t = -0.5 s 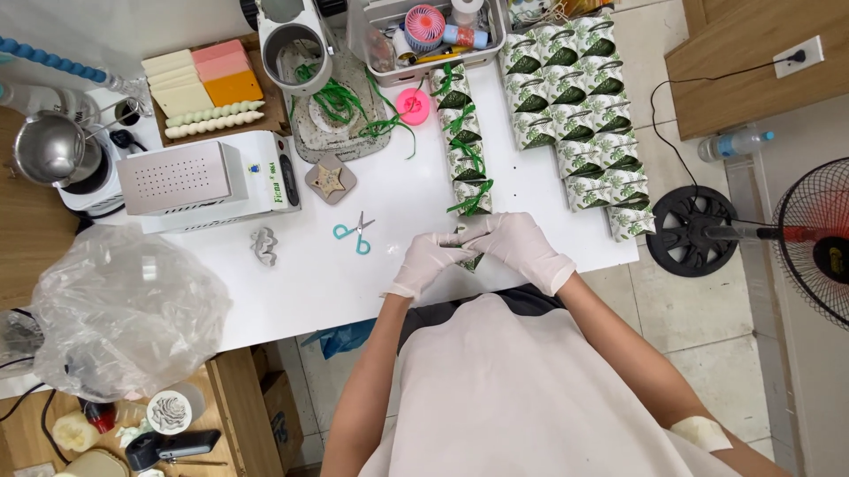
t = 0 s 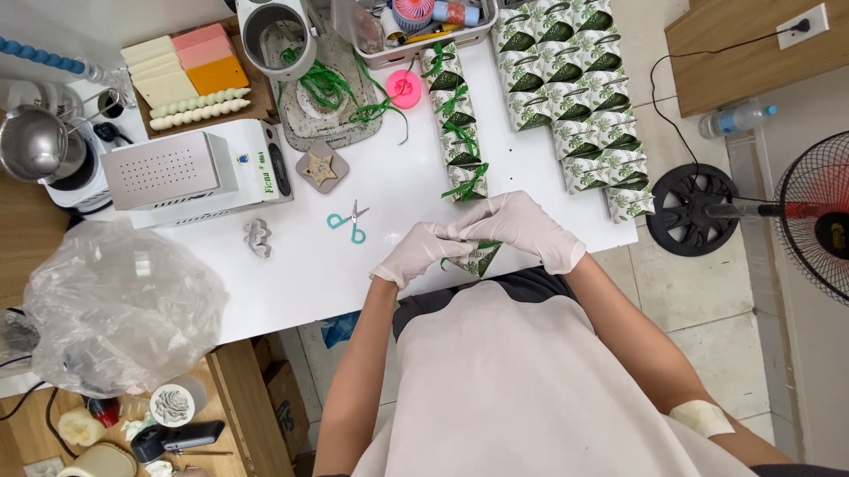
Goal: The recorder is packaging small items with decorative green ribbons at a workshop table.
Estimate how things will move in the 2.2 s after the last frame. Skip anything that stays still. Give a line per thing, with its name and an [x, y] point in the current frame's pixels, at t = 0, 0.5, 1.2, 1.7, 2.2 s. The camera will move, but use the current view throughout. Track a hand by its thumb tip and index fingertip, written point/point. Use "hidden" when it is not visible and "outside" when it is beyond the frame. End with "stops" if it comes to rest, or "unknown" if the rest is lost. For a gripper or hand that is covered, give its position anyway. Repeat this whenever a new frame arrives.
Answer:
leaf-patterned gift box: [475, 254] [464, 260] [446, 239] [437, 226] [452, 230]
green ribbon: [446, 264] [455, 260] [446, 224] [431, 210] [436, 218]
left hand: [470, 250]/[472, 251] [459, 273]/[465, 257] [456, 225]/[453, 227] [442, 224]/[434, 218] [446, 221]/[437, 207]
right hand: [466, 235]/[462, 228] [474, 248]/[463, 242] [465, 220]/[466, 215] [451, 231]/[461, 206] [444, 242]/[441, 181]

